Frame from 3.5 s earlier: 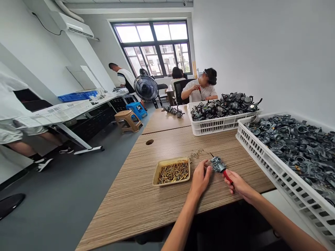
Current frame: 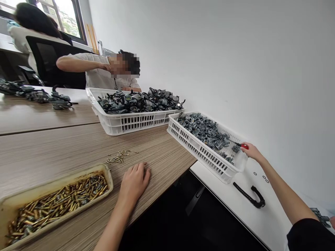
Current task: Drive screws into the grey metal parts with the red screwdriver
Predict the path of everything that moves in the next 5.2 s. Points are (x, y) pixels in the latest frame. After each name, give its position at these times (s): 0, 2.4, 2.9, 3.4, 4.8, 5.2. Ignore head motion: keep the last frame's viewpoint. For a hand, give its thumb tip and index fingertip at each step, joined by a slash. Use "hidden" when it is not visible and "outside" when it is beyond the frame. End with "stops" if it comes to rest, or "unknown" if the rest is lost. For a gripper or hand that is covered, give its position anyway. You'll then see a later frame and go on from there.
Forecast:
red-handled screwdriver: (242, 146) hidden (233, 149) (231, 138) (161, 172) (176, 167)
grey metal part: (236, 149) hidden (232, 143) (230, 129) (146, 166) (143, 168)
left hand: (148, 168)/(147, 165) (148, 169)/(147, 165) (147, 169)/(147, 165) (146, 168)/(146, 165) (149, 173)/(140, 160) (149, 172)/(138, 161)

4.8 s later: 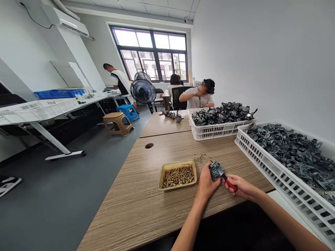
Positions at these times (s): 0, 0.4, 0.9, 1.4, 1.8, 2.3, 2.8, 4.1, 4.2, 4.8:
red-handled screwdriver: (229, 183) (244, 184) (235, 171) (236, 171) (236, 170) (236, 169) (236, 170) (247, 157) (248, 161) (241, 170)
left hand: (218, 178)/(213, 164) (218, 177)/(211, 164) (210, 157)/(212, 152) (209, 159)/(212, 161) (208, 156)/(211, 157) (214, 172)/(216, 173) (215, 171)/(217, 172) (220, 173)/(221, 172) stops
right hand: (225, 178)/(225, 183) (244, 184)/(242, 191) (235, 174)/(232, 176) (235, 173)/(233, 176) (236, 172)/(235, 175) (235, 173)/(234, 175) (235, 173)/(235, 175) (251, 160)/(247, 157) (252, 164)/(247, 162) (247, 171)/(239, 171)

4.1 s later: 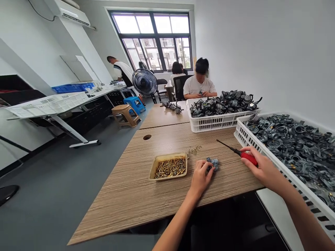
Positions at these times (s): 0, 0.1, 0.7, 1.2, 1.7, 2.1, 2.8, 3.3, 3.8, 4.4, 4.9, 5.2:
red-handled screwdriver: (239, 153) (239, 158) (231, 167) (230, 167) (230, 168) (229, 167) stops
right hand: (242, 157)/(239, 153) (243, 161)/(239, 158) (237, 169)/(229, 168) (237, 168)/(227, 167) (237, 171)/(232, 166) (234, 169)/(237, 172) (233, 170)/(234, 170) (231, 170)/(234, 169) (232, 170)/(233, 169) (233, 170)/(233, 167) (232, 171)/(231, 167) (231, 168)/(235, 170)

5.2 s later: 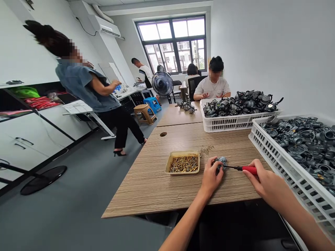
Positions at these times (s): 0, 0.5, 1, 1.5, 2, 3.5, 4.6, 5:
right hand: (245, 170)/(249, 173) (246, 171)/(248, 173) (245, 175)/(242, 172) (245, 174)/(242, 166) (244, 171)/(247, 173) (244, 172)/(249, 174) (244, 177)/(240, 174) (243, 172)/(248, 174)

